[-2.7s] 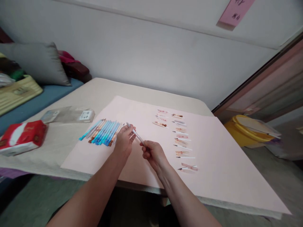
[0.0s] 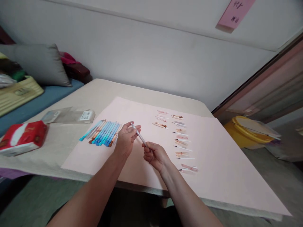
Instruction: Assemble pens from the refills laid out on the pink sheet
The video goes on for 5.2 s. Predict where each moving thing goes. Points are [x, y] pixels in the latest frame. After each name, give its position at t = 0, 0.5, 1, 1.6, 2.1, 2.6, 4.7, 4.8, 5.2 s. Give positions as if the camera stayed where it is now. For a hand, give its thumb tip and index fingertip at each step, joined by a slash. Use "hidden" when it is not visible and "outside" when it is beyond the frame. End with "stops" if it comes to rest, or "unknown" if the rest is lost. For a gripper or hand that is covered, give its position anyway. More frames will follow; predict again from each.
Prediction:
pale grey pen: [140, 136] [141, 133] [142, 136] [140, 139] [141, 140] [138, 137] [122, 135] stops
left hand: [137, 129]/[133, 123] [137, 128]/[134, 121] [138, 128]/[136, 121] [138, 128]/[138, 129] [137, 129]/[137, 129] [133, 130]/[133, 130] [151, 143]/[155, 141] [146, 142]/[150, 138] [136, 142]/[137, 136]
right hand: [146, 143]/[144, 145] [146, 141]/[145, 141] [148, 143]/[144, 147] [144, 143]/[141, 149] [146, 142]/[141, 147] [146, 145]/[144, 138] unknown

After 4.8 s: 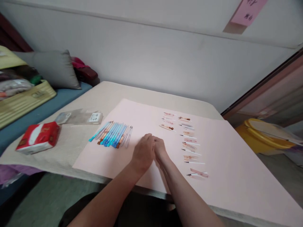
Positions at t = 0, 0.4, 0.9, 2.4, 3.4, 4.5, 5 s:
beige pen front section with refill: [165, 128] [165, 128] [165, 128] [163, 130] [152, 134] [146, 127] [148, 128]
beige pen barrel with brown end: [168, 127] [168, 127] [168, 127] [168, 127] [168, 127] [164, 136] [161, 137]
left hand: [154, 144]/[158, 140] [143, 144]/[144, 138] [145, 147]/[143, 138] [156, 148]/[155, 143] [154, 136]/[154, 135] [148, 127]/[148, 127] [152, 128]/[152, 130]
right hand: [151, 139]/[150, 141] [161, 135]/[160, 137] [162, 132]/[160, 134] [171, 134]/[170, 129] [161, 135]/[161, 138] [167, 138]/[164, 137] [166, 139]/[163, 140]

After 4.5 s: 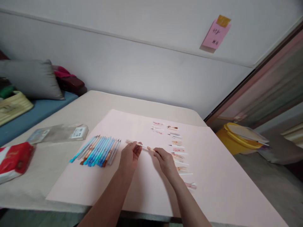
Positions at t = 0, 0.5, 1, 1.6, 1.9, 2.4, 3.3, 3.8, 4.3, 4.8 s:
beige pen barrel with brown end: [152, 150] [150, 152] [150, 154] [150, 156] [150, 157] [148, 156] [146, 159] stops
left hand: [136, 142]/[136, 142] [140, 144]/[139, 146] [142, 145]/[142, 147] [143, 146]/[143, 147] [143, 147]/[143, 148] [143, 147]/[143, 148] [141, 145]/[145, 147] [140, 145]/[141, 147] stops
right hand: [155, 152]/[152, 151] [154, 154]/[151, 155] [155, 156]/[152, 157] [153, 157]/[150, 157] [153, 157]/[149, 158] [151, 159]/[150, 159] [147, 161]/[147, 166] stops

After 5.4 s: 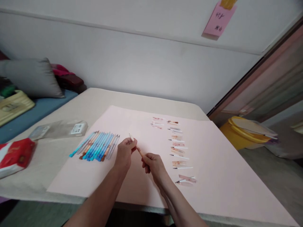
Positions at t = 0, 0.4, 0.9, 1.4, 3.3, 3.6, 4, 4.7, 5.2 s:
beige pen front section with refill: [134, 141] [134, 141] [129, 140] [130, 140] [118, 143] stops
beige pen barrel with brown end: [141, 154] [141, 154] [139, 153] [140, 153] [112, 155] stops
left hand: [137, 140]/[136, 141] [138, 141]/[136, 138] [131, 138]/[130, 138] [131, 138]/[130, 136] [154, 167]/[156, 169] [140, 156]/[145, 151] [134, 153]/[135, 144] [135, 151]/[134, 146] [144, 150]/[143, 145]
right hand: [143, 157]/[143, 161] [143, 157]/[143, 161] [145, 158]/[144, 155] [144, 160]/[143, 154] [122, 153]/[121, 153] [143, 146]/[142, 146] [147, 149]/[146, 149] [146, 150]/[143, 150] [160, 137]/[158, 134]

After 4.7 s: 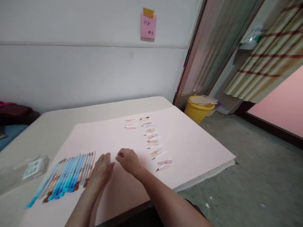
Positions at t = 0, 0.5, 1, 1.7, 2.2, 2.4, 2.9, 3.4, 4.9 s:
pink pen barrel: [131, 129] [131, 129] [131, 129] [131, 132] [129, 136] stops
left hand: [112, 162]/[111, 157] [120, 157]/[120, 152] [121, 153]/[121, 149] [122, 154]/[123, 150] stops
right hand: [119, 157]/[118, 158] [132, 138]/[130, 136] [134, 127]/[134, 125] [132, 130]/[132, 130] [131, 128]/[131, 128] [132, 127]/[131, 129] [129, 133]/[129, 133] [132, 130]/[131, 130] [132, 129]/[130, 127]

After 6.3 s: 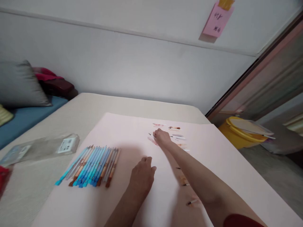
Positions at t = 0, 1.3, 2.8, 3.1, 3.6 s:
white refill with dark tip: [153, 137] [156, 137] [140, 158] [141, 157] [137, 160]
left hand: [153, 166]/[153, 162] [141, 153]/[140, 152] [129, 149]/[128, 148] [132, 149]/[131, 149] [132, 149]/[131, 150]
right hand: [156, 135]/[156, 136] [162, 139]/[161, 140] [148, 164]/[146, 166] [148, 163]/[147, 166] [143, 166]/[142, 171]

